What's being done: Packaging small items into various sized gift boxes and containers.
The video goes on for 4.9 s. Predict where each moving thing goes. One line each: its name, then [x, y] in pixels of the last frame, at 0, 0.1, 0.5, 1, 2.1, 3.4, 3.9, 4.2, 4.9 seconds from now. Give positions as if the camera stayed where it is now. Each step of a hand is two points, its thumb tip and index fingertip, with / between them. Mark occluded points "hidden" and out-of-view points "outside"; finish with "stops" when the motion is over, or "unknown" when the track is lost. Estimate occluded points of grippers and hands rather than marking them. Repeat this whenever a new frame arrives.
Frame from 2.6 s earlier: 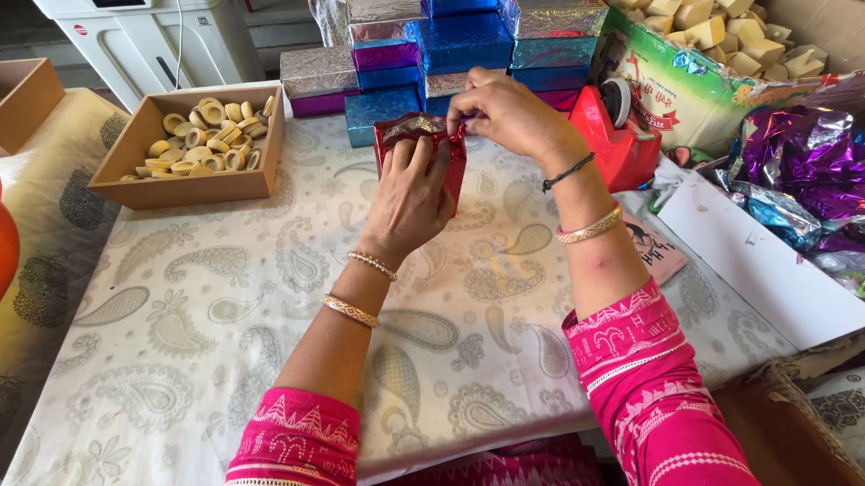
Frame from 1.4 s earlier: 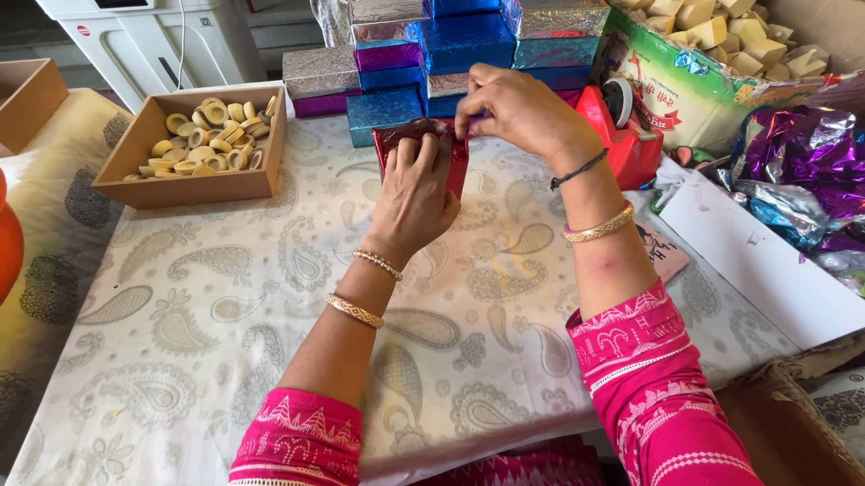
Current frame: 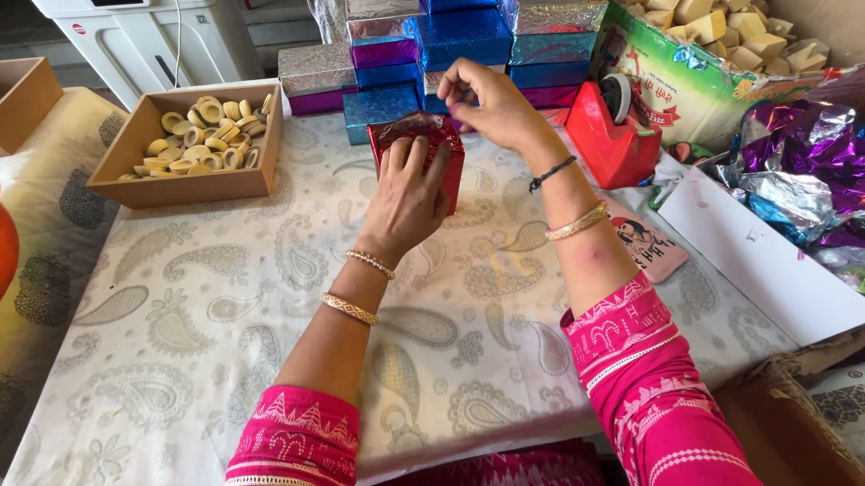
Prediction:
right hand: [448, 108]/[443, 95] [435, 124]/[435, 100] [432, 92]/[437, 96] [431, 119]/[429, 100] [432, 126]/[433, 111] [436, 114]/[445, 108] [436, 123]/[433, 116] [424, 123]/[434, 110] [429, 116]/[436, 112]

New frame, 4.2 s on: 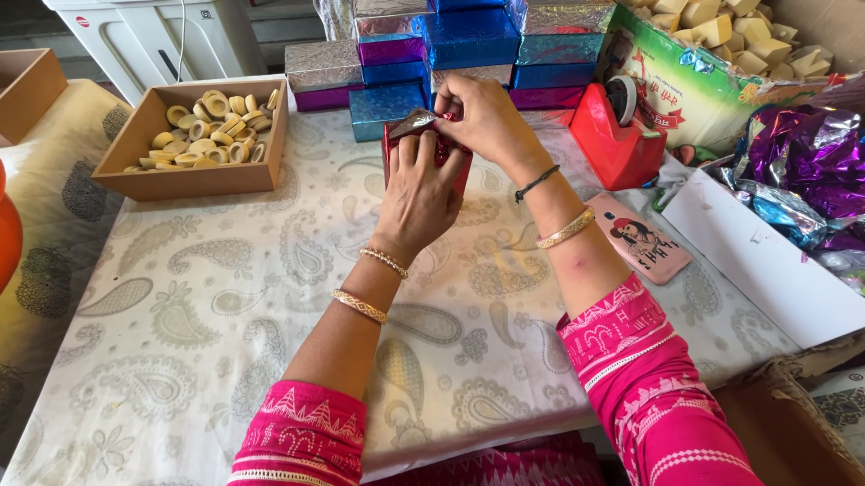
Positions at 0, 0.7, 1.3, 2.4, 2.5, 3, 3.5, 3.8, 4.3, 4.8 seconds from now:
left hand: [451, 188]/[456, 150] [450, 188]/[454, 151] [448, 188]/[452, 146] [431, 165]/[436, 130] [408, 154]/[409, 117] [394, 143]/[372, 138] [399, 141]/[397, 135] [404, 151]/[407, 135] [407, 152]/[407, 122] [402, 142]/[402, 137]
right hand: [433, 120]/[443, 107] [439, 113]/[445, 109] [432, 104]/[450, 77] [451, 137]/[447, 125] [458, 137]/[444, 129] [454, 135]/[430, 139] [448, 137]/[426, 135] [449, 134]/[426, 128] [449, 139]/[429, 136] [446, 135]/[421, 135]

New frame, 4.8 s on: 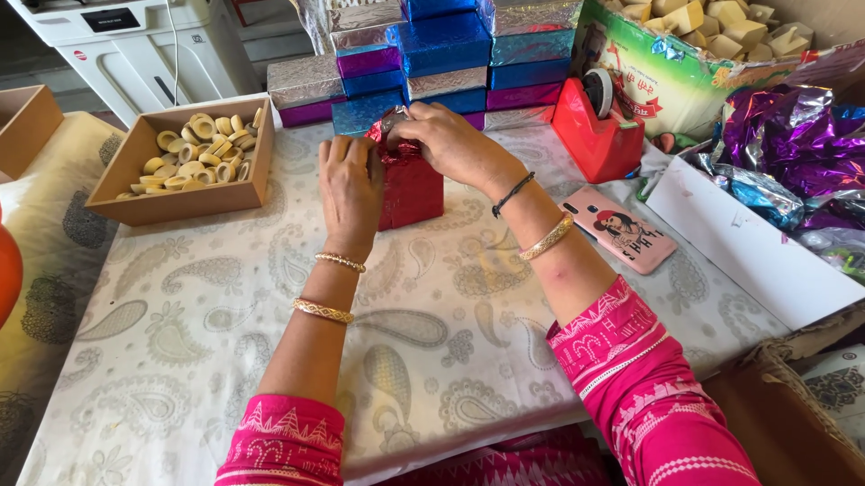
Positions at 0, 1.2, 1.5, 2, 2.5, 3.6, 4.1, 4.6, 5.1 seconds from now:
left hand: [373, 151]/[373, 146] [379, 149]/[375, 127] [352, 139]/[339, 108] [358, 130]/[347, 118] [355, 131]/[350, 114] [372, 137]/[359, 118] [383, 158]/[374, 146] [378, 145]/[376, 136] [379, 142]/[390, 135]
right hand: [418, 141]/[392, 143] [424, 119]/[421, 95] [420, 118]/[408, 101] [424, 116]/[404, 110] [427, 115]/[408, 112] [416, 137]/[418, 105] [396, 146]/[413, 107] [394, 146]/[413, 107] [416, 118]/[416, 108]

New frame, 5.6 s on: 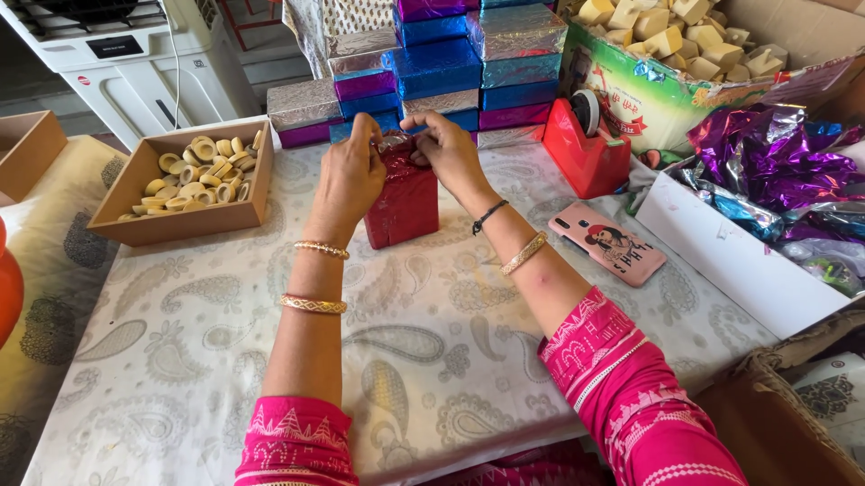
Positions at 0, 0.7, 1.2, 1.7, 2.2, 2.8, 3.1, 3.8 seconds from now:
left hand: [372, 151]/[373, 134] [367, 153]/[360, 126] [367, 151]/[372, 142] [373, 152]/[375, 148] [378, 153]/[377, 147] [381, 167]/[382, 163] [381, 165]/[381, 164] [383, 193]/[377, 163]
right hand: [421, 139]/[405, 127] [410, 143]/[400, 130] [409, 142]/[406, 139] [403, 150]/[401, 132] [405, 149]/[402, 144] [411, 163]/[405, 156] [410, 163]/[409, 158] [418, 172]/[410, 162]

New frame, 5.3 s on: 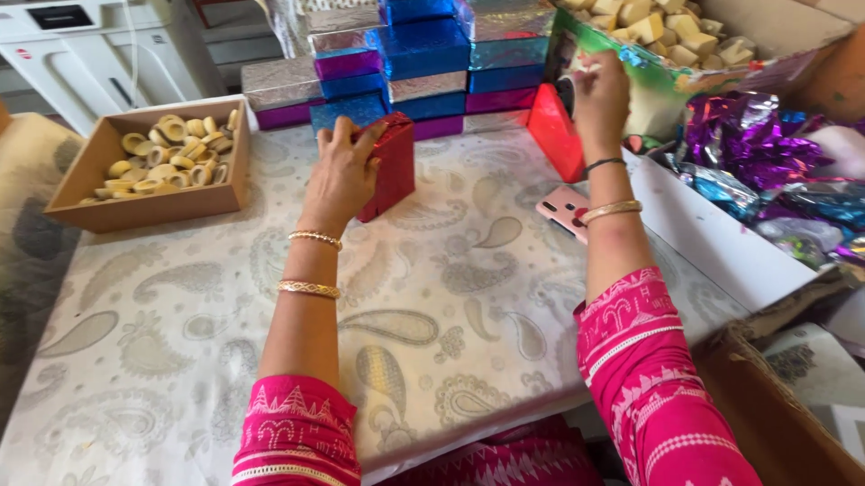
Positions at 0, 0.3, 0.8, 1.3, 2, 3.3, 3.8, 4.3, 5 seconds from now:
left hand: [376, 161]/[384, 125] [377, 162]/[381, 124] [377, 161]/[380, 122] [379, 159]/[382, 121] [380, 159]/[381, 120] [377, 160]/[378, 120] [382, 159]/[380, 135] [384, 163]/[380, 130] [395, 151]/[380, 129]
right hand: [577, 73]/[586, 64] [614, 108]/[616, 108] [611, 99]/[613, 104] [598, 115]/[603, 117] [608, 107]/[612, 107] [595, 126]/[598, 126] [389, 107]/[394, 101] [391, 119]/[397, 109] [394, 123]/[407, 109]

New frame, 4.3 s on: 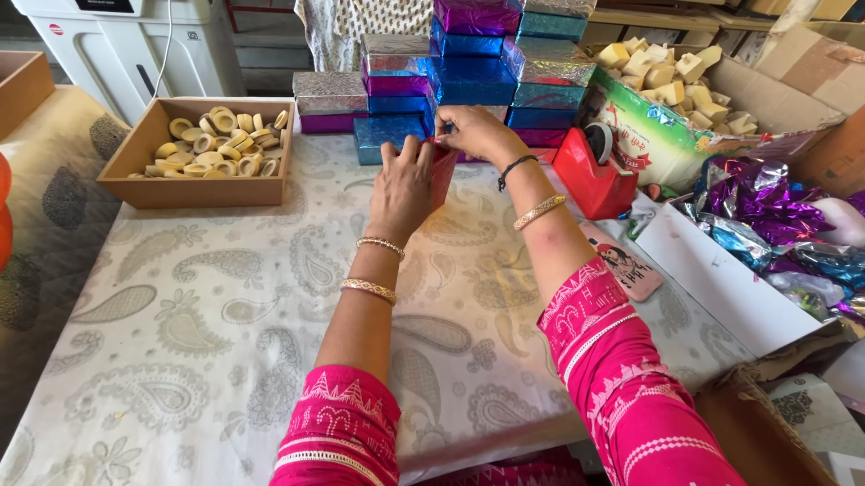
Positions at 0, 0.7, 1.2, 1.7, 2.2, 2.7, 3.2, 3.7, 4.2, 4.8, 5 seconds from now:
red foil-wrapped gift box: [434, 177] [432, 173] [440, 176] [435, 182] [429, 156] [430, 162] [370, 165] [381, 121] [400, 118] stops
left hand: [428, 180]/[430, 149] [441, 171]/[431, 148] [433, 178]/[430, 142] [432, 188]/[417, 150] [459, 206]/[447, 158] [396, 169]/[385, 150] [341, 177]/[324, 168] [354, 128]/[338, 123] [377, 123]/[358, 129] [381, 153]/[349, 148] [419, 208]/[392, 181]
right hand: [436, 141]/[443, 133] [438, 145]/[449, 134] [479, 128]/[483, 128] [448, 137]/[453, 141] [462, 133]/[444, 135] [477, 134]/[451, 138] [437, 195]/[447, 204] [443, 204]/[442, 201] stops

